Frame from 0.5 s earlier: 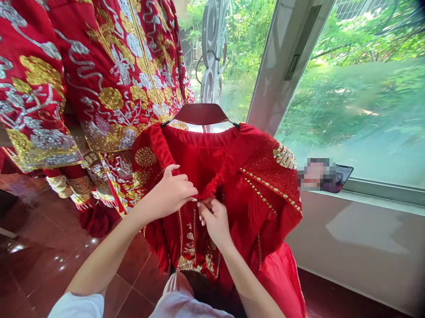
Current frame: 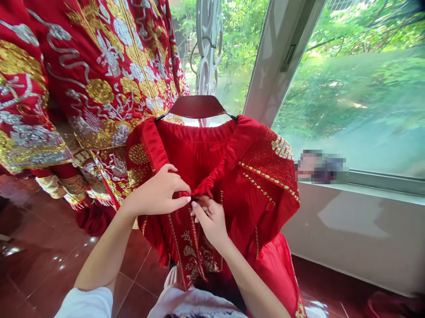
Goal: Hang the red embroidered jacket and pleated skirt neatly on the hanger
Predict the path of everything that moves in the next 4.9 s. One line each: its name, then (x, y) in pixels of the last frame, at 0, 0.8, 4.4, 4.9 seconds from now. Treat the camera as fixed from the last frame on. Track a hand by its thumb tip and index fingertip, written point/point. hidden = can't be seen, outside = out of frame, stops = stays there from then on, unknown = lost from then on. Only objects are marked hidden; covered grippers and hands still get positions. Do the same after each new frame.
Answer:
red embroidered jacket: (212, 199) (212, 195) (204, 221) (198, 213)
left hand: (191, 197)/(185, 205) (163, 176)/(164, 176) (127, 177)/(130, 179) unknown
right hand: (193, 204)/(189, 203) (205, 234)/(206, 247) unknown

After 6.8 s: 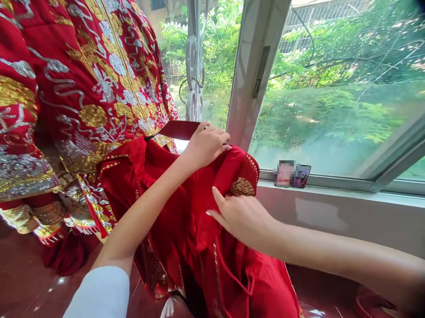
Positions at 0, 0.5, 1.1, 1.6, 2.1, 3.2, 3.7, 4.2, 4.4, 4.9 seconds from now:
red embroidered jacket: (189, 216) (190, 222) (196, 224) (189, 218) (206, 211) (198, 217) (206, 214) (209, 207) (209, 207) (205, 210)
dark red clothes hanger: (179, 130) (181, 131) (186, 131) (194, 130) stops
left hand: (230, 143)/(226, 141) (141, 158)/(137, 163) (156, 133)/(145, 150) (155, 139)/(151, 154) (155, 134)/(144, 153) (147, 147)/(140, 160) (164, 136)/(156, 150) (157, 135)/(150, 151) (145, 160)/(145, 165) (188, 222)/(185, 216)
right hand: (209, 208)/(208, 202) (187, 131)/(196, 140) (194, 133)/(204, 140) (242, 149)/(233, 155) (246, 121)/(254, 139) (262, 152)/(259, 159) (232, 134)/(250, 145) (231, 126)/(252, 133) (249, 139)/(255, 149) (240, 191)/(255, 212)

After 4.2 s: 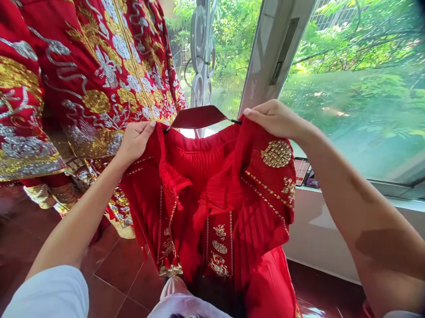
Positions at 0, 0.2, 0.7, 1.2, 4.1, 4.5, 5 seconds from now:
red embroidered jacket: (207, 199) (206, 199) (205, 202) (204, 198) (209, 197) (200, 208) (202, 211)
left hand: (157, 122)/(150, 139) (144, 148)/(145, 153) (189, 211)/(186, 206) (201, 237)/(199, 231) (187, 223)/(190, 230) (144, 159)/(155, 139) (149, 148)/(152, 149)
right hand: (238, 113)/(261, 121) (256, 128)/(262, 140) (241, 184)/(255, 207) (221, 202)/(226, 201) (183, 201)/(176, 211) (248, 155)/(259, 123) (279, 120)/(267, 127)

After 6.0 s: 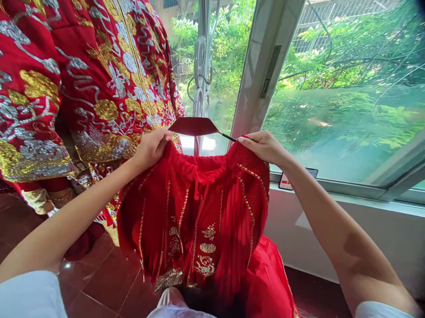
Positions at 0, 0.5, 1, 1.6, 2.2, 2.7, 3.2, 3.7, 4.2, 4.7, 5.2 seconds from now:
red embroidered jacket: (197, 214) (199, 214) (208, 205) (206, 215) (207, 212) (207, 208) (207, 209) (207, 211) (205, 210) (202, 207) (203, 204)
left hand: (167, 137)/(168, 143) (166, 136)/(153, 147) (165, 157)/(164, 142) (190, 189)/(191, 181) (192, 184)/(194, 192) (196, 222)/(198, 211) unknown
right hand: (236, 141)/(247, 154) (248, 128)/(239, 134) (255, 148)/(251, 147) (202, 200)/(197, 198) (193, 192)/(193, 199) (198, 194)/(199, 207) (195, 197)/(194, 206) (192, 194)/(193, 199) (199, 192)/(205, 190) (195, 197)/(191, 205) (193, 198)/(191, 201)

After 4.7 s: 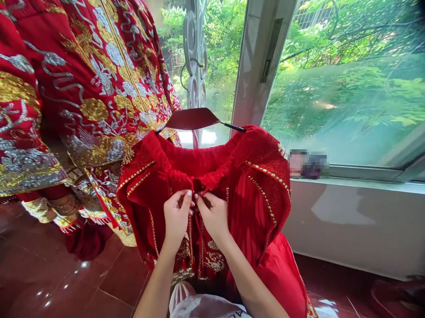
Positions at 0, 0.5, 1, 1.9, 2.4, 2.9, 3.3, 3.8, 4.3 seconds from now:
left hand: (194, 193)/(194, 195) (201, 216)/(196, 213) (184, 211)/(193, 215) (184, 202)/(193, 198) (186, 200)/(191, 196) (178, 202)/(182, 200) (166, 198)/(167, 194) (186, 211)/(168, 186) (195, 196)/(193, 204)
right hand: (196, 195)/(193, 204) (194, 196)/(192, 200) (195, 201)/(193, 204) (199, 207)/(191, 209) (197, 206)/(190, 208) (197, 208)/(191, 211) (198, 210)/(192, 214) (199, 208)/(193, 211) (203, 200)/(204, 201)

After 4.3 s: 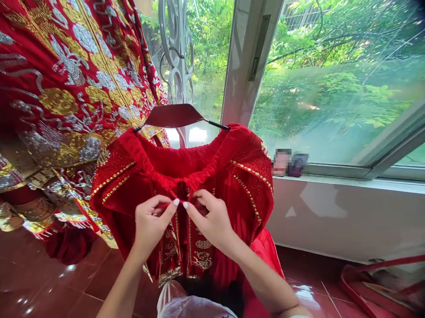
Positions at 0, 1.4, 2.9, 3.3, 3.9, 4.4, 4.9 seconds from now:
red embroidered jacket: (186, 203) (188, 214) (187, 226) (183, 232) (184, 225) (184, 222) (180, 221)
left hand: (176, 200)/(175, 208) (176, 176)/(174, 169) (158, 161)/(145, 161) (145, 142)/(148, 144) (172, 153)/(171, 158) (173, 156)/(175, 159) (162, 156)/(160, 163)
right hand: (185, 204)/(186, 205) (198, 166)/(195, 171) (208, 155)/(196, 133) (182, 147)/(177, 109) (179, 146)/(168, 122) (184, 152)/(177, 116) (188, 151)/(183, 118)

